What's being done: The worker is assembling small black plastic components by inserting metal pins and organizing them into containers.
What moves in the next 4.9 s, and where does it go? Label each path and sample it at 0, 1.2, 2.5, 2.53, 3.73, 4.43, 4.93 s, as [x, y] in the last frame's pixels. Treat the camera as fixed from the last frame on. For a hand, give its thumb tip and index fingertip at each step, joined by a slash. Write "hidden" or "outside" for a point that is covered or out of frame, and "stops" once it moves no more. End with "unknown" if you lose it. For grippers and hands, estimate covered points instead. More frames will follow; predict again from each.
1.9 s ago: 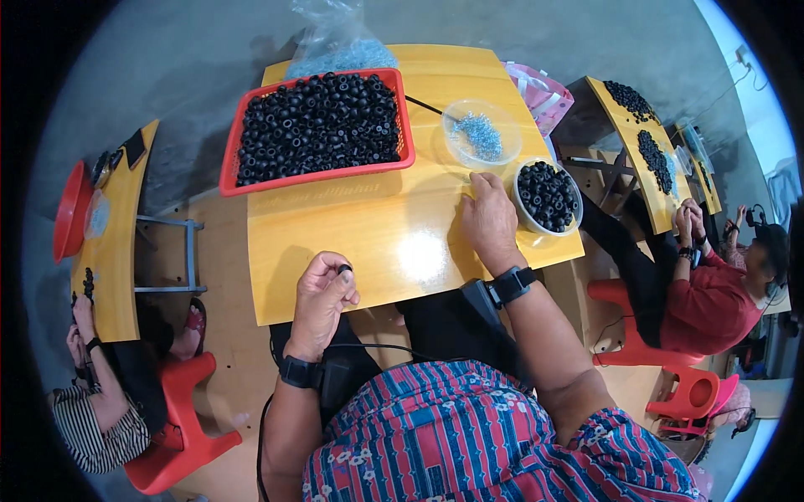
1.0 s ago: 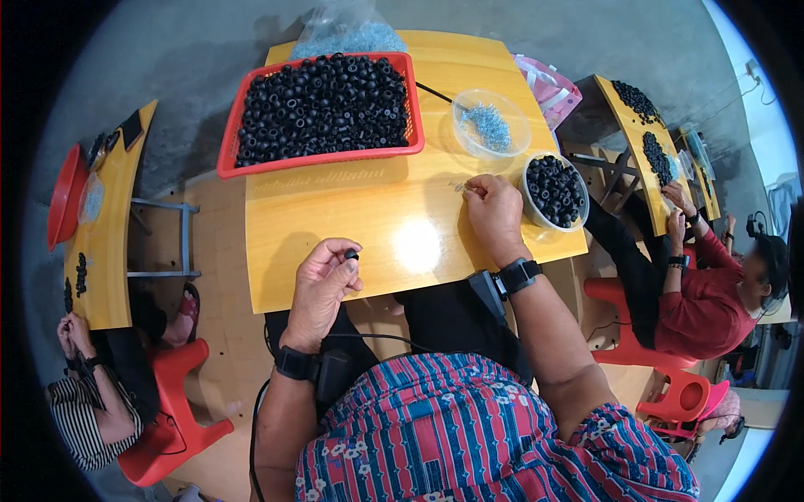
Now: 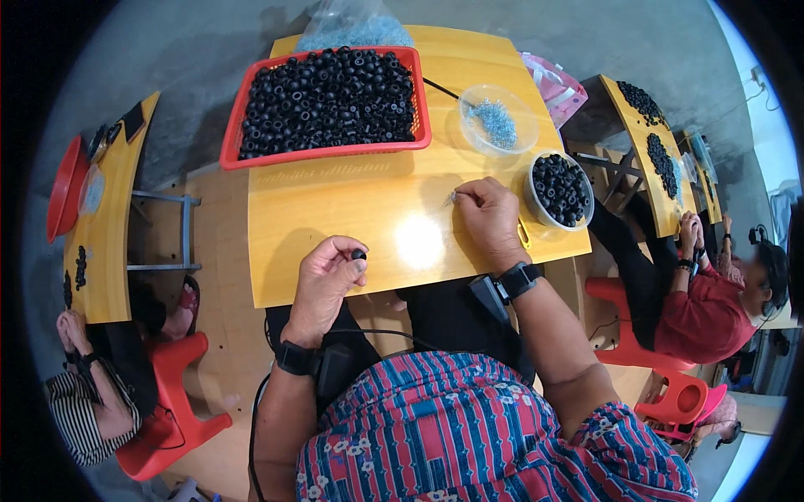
small metal spring pin: [454, 196] [447, 188] [450, 177] [450, 177] [439, 183] [440, 159] [441, 143]
right hand: [463, 196]/[464, 191] [453, 187]/[451, 185] [463, 180]/[463, 176] [462, 179]/[461, 174] [448, 186]/[450, 185] [474, 193]/[473, 185] [465, 174]/[465, 159]

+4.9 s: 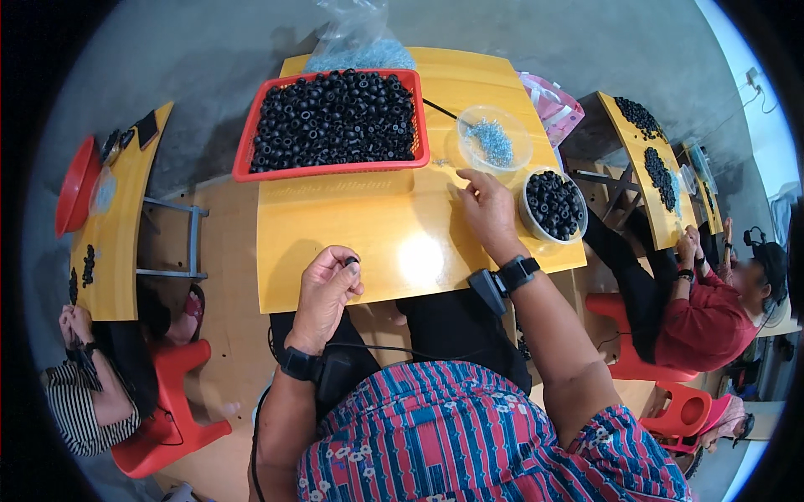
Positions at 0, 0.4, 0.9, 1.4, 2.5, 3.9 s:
small metal spring pin: [440, 162] [442, 165] [451, 185] [459, 206] hidden [452, 225]
left hand: [356, 265]/[354, 259] [349, 260]/[345, 257] [351, 254]/[349, 251] [347, 258]/[345, 254] [347, 254]/[346, 250] [341, 256]/[342, 250]
right hand: [463, 191]/[463, 177] [452, 166]/[454, 168] [465, 176]/[466, 179] [466, 213]/[469, 209] [478, 196]/[483, 195] [462, 227]/[464, 226]

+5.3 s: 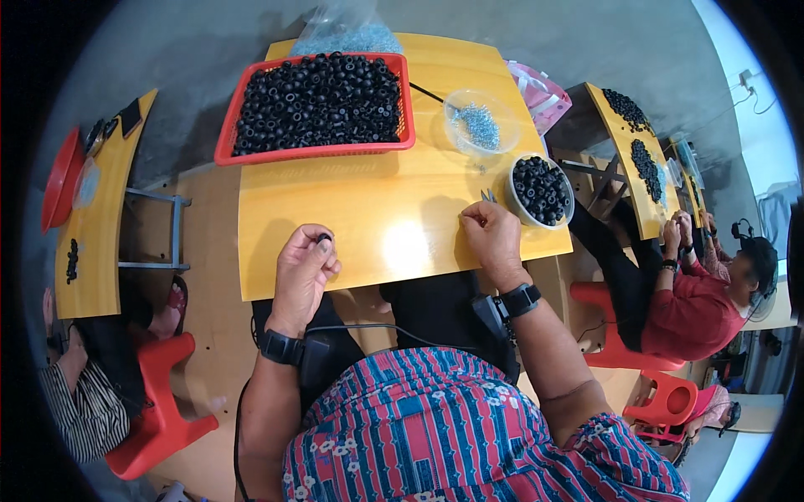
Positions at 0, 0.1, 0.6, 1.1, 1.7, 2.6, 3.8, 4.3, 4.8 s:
small metal spring pin: [477, 170] [480, 168] [480, 168] [480, 168] [454, 173] [455, 173] [443, 169] [433, 115] [433, 115]
right hand: [467, 217]/[468, 217] [472, 214]/[473, 206] [470, 195]/[483, 179] [471, 187]/[484, 169] [461, 176]/[457, 169] [463, 175]/[464, 171] [457, 178]/[458, 175] [462, 208]/[467, 201] [439, 164]/[437, 140]

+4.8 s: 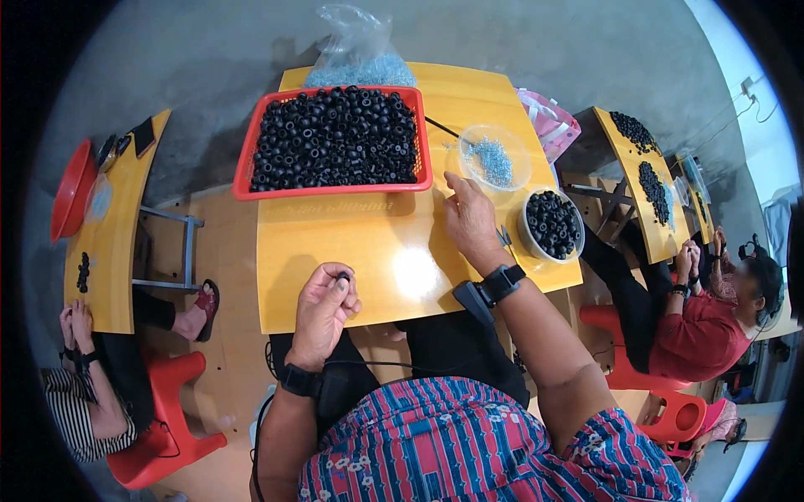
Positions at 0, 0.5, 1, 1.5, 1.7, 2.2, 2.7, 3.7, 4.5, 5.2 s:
small metal spring pin: [447, 146] [443, 176] [438, 208] [434, 216] [435, 218] hidden hidden hidden hidden hidden
left hand: [343, 280]/[346, 273] [343, 284]/[349, 277] [344, 282]/[348, 276] [340, 275]/[346, 268] [341, 277]/[346, 269] [342, 271]/[348, 265] [343, 282]/[348, 276] [351, 281]/[351, 274] [353, 293]/[350, 284] [355, 297]/[352, 285]
right hand: [453, 202]/[450, 178] [437, 175]/[449, 146] [452, 216]/[447, 190] [446, 226]/[449, 222] [446, 222]/[448, 223] [487, 202]/[488, 192] [480, 253]/[482, 247] [416, 179]/[418, 166] [413, 127]/[413, 117] [401, 132]/[398, 116]

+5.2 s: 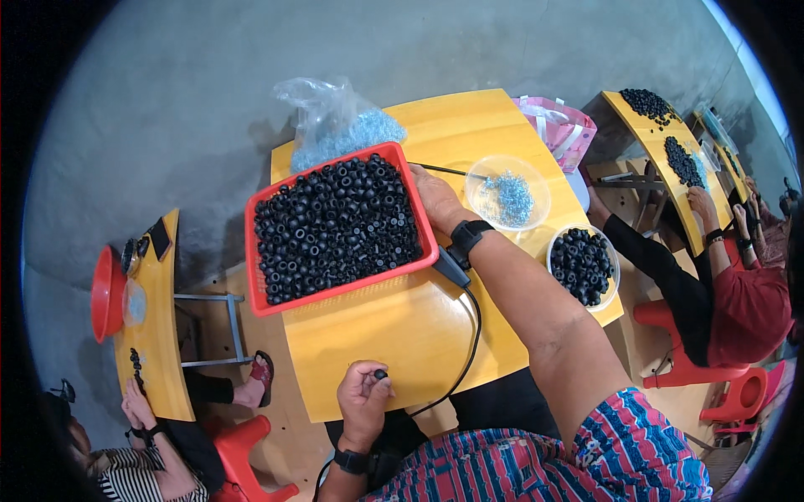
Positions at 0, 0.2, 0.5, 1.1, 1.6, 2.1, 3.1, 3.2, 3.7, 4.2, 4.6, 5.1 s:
small black plastic cap: [379, 374] [379, 373] [376, 371] [376, 365] [376, 362] [379, 357] [378, 356] [380, 355] [391, 359] [391, 360] [395, 355] [393, 352]
small metal spring pin: hidden hidden hidden hidden [446, 253] [441, 256] [434, 268] [430, 283] [409, 352] [397, 358] [400, 352] hidden
left hand: [388, 379]/[383, 368] [387, 377]/[382, 367] [384, 372]/[382, 364] [382, 367]/[379, 360] [381, 365]/[381, 356] [386, 361]/[384, 352] [385, 360]/[384, 352] [388, 360]/[386, 350] [397, 367]/[391, 357] [398, 369]/[391, 356] [387, 362]/[392, 350] [382, 355]/[391, 345]
right hand: [403, 191]/[397, 172] [416, 198]/[412, 185] [428, 208]/[431, 188] [409, 217]/[405, 194] [450, 257]/[450, 246] [446, 266]/[457, 254] [442, 271]/[441, 266] [449, 279]/[449, 275] [415, 352]/[411, 349] [402, 359]/[401, 356] [403, 353]/[404, 351] [399, 353]/[397, 348]

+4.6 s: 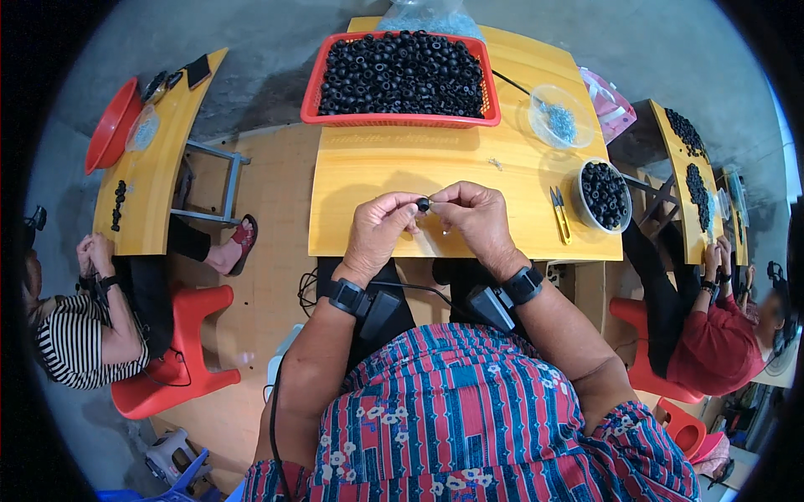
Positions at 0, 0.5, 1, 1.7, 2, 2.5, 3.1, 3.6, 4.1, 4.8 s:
small black plastic cap: [423, 205] [422, 202] [414, 201] [413, 196] [412, 197] [414, 196] [414, 197] [417, 199] [409, 202] [403, 202]
left hand: [413, 209]/[420, 201] [410, 201]/[421, 197] [404, 200]/[420, 194] [404, 202]/[417, 198] [405, 200]/[413, 193] [406, 202]/[414, 195] [407, 200]/[415, 197] [410, 205]/[417, 200] [402, 207]/[411, 199] [399, 203]/[403, 197]
right hand: [434, 203]/[434, 203] [431, 201]/[428, 198] [422, 200]/[420, 193] [418, 202]/[414, 184] [419, 205]/[411, 183] [421, 203]/[415, 187] [423, 202]/[416, 191] [427, 198]/[421, 191] [412, 207]/[403, 192] [454, 110]/[445, 103]

